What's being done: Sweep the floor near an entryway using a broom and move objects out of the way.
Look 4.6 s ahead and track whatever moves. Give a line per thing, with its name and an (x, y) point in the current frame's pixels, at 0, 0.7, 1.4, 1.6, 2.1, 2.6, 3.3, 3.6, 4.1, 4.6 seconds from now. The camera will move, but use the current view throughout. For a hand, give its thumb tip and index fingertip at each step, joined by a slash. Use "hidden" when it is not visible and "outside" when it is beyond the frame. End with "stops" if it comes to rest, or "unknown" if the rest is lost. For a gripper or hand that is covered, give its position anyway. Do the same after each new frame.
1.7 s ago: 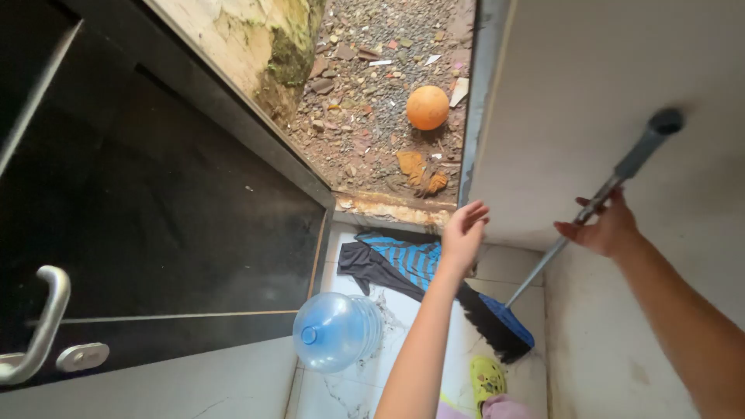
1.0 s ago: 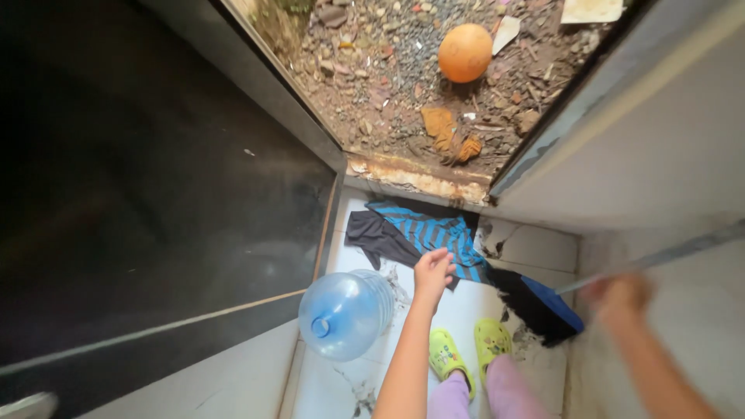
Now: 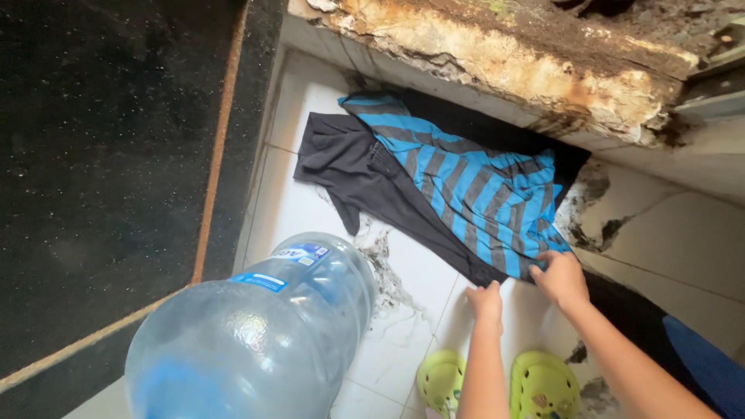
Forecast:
blue and gray striped cloth: (477, 192) (532, 203) hidden hidden hidden hidden hidden hidden hidden hidden
left hand: (497, 281)/(471, 285) (506, 256)/(500, 256) unknown

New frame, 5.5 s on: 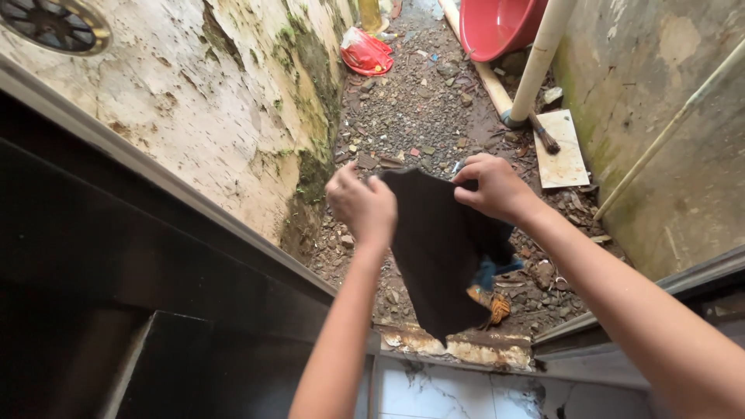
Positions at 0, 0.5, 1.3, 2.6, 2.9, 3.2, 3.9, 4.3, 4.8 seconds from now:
blue and gray striped cloth: (494, 265) (516, 184) (514, 218) outside outside outside outside outside outside
dark gray cloth: (436, 250) (472, 263) (471, 267) outside outside outside outside outside outside
left hand: (370, 173)/(349, 165) (481, 213)/(473, 199) (465, 205)/(461, 202) outside outside outside outside outside outside
right hand: (457, 190)/(458, 182) (511, 175)/(506, 160) (478, 186)/(443, 154) outside outside outside outside outside outside

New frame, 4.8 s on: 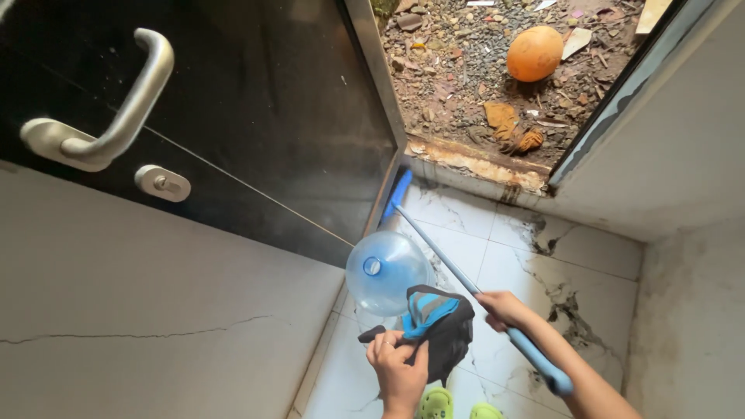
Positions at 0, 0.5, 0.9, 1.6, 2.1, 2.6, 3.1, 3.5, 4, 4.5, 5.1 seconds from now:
blue broom with black bristles and gray handle: (440, 254) (472, 291) (510, 303) (532, 316) (566, 364) (615, 369) (602, 398) (594, 377) (599, 360) (569, 388) outside
blue and gray striped cloth: (427, 311) (428, 321) (436, 325) (463, 348) (499, 351) (504, 355) (513, 359) (514, 355) (503, 352) (476, 358) (443, 411)
dark gray cloth: (448, 338) (448, 359) (456, 363) (483, 401) (516, 407) (512, 411) (504, 413) (511, 407) (498, 405) (470, 406) outside
left hand: (426, 344)/(418, 351) (424, 352)/(416, 358) (435, 357)/(428, 362) (457, 378)/(448, 385) (484, 380)/(475, 385) (486, 383)/(475, 387) (490, 382)/(479, 384) (488, 377)/(476, 379) (482, 373)/(467, 376) (449, 380)/(437, 384) outside
right hand: (477, 296)/(480, 309) (524, 367)/(514, 362) (548, 369)/(545, 375) (561, 383)/(565, 396) outside outside outside outside (571, 411)/outside outside outside

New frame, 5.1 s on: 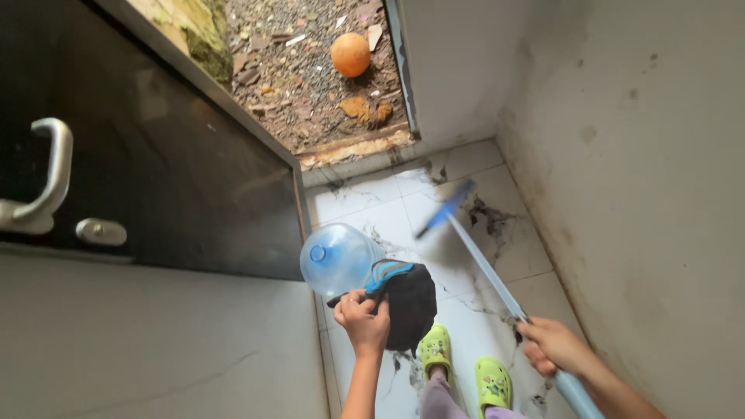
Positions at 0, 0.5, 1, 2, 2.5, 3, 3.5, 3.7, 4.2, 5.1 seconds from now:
blue broom with black bristles and gray handle: (483, 263) (461, 269) (409, 219) (474, 228) (465, 239) (520, 258) (486, 244) (512, 271) (509, 208) (508, 81)
blue and gray striped cloth: (387, 274) (387, 295) (370, 289) (371, 259) (400, 251) (419, 260) (435, 271) (433, 273) (438, 226) (436, 65)
dark gray cloth: (411, 307) (411, 326) (371, 311) (369, 265) (413, 264) (440, 285) (451, 332) (439, 337) (434, 286) (453, 4)
left hand: (386, 297)/(380, 307) (387, 320)/(381, 331) (372, 314)/(368, 322) (376, 283)/(373, 288) (401, 274)/(397, 281) (417, 284)/(411, 291) (425, 291)/(416, 296) (422, 296)/(414, 299) (431, 238)/(423, 242) (436, 88)/(433, 88)
right hand: (519, 321)/(523, 329) (491, 312)/(490, 318) (447, 246)/(441, 244) (515, 258)/(510, 264) (506, 290)/(502, 277) (549, 314)/(567, 327) (505, 307)/(510, 304) (527, 319)/(541, 329) (540, 209)/(553, 216) outside

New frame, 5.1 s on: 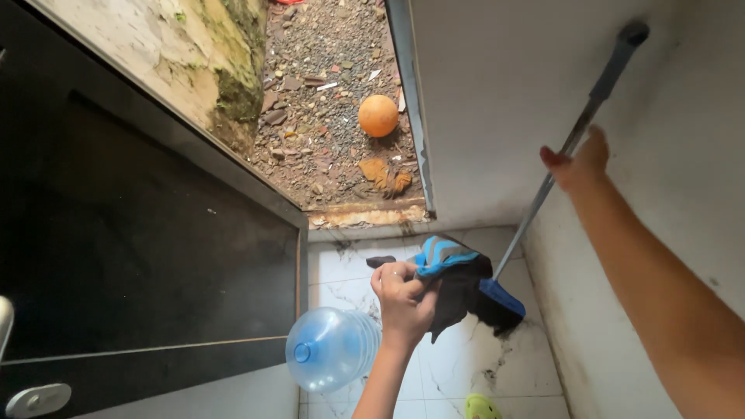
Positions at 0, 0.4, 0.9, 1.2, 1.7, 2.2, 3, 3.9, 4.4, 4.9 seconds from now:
blue broom with black bristles and gray handle: (538, 201) (509, 239) stops
blue and gray striped cloth: (442, 255) (436, 264) (450, 236) (472, 240) (495, 255) (527, 255) (449, 263) (380, 263) (376, 268) (376, 268)
dark gray cloth: (454, 293) (451, 313) (430, 309) (407, 289) (340, 273) (398, 256) (355, 288) stops
left hand: (439, 283)/(435, 283) (436, 285)/(430, 288) (397, 288)/(392, 288) (376, 269)/(372, 271) (377, 244)/(369, 246) (365, 228)/(365, 231) (357, 286)/(343, 284) (354, 262)/(348, 259) (391, 207)/(384, 191) (409, 177)/(437, 175)
right hand: (594, 127)/(585, 143) (448, 276)/(438, 258) (470, 227)/(475, 222) (482, 225)/(486, 218) (481, 217)/(490, 214) (532, 225)/(542, 224) (418, 230)/(422, 225) (394, 230)/(391, 225) (391, 189)/(376, 197) (472, 207)/(469, 184)

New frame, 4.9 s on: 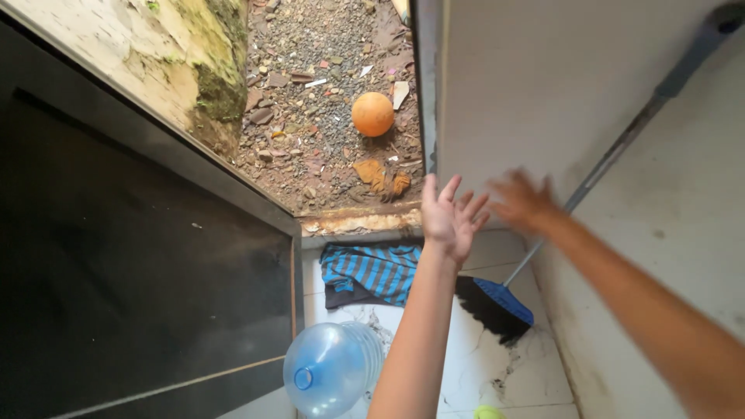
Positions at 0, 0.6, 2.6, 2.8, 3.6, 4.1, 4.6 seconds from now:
blue broom with black bristles and gray handle: (573, 203) (581, 212) outside outside outside outside outside
left hand: (429, 179)/(458, 176) (457, 245)/(464, 236) outside outside outside outside outside
right hand: (494, 211)/(488, 185) (646, 143)/(622, 124) unknown

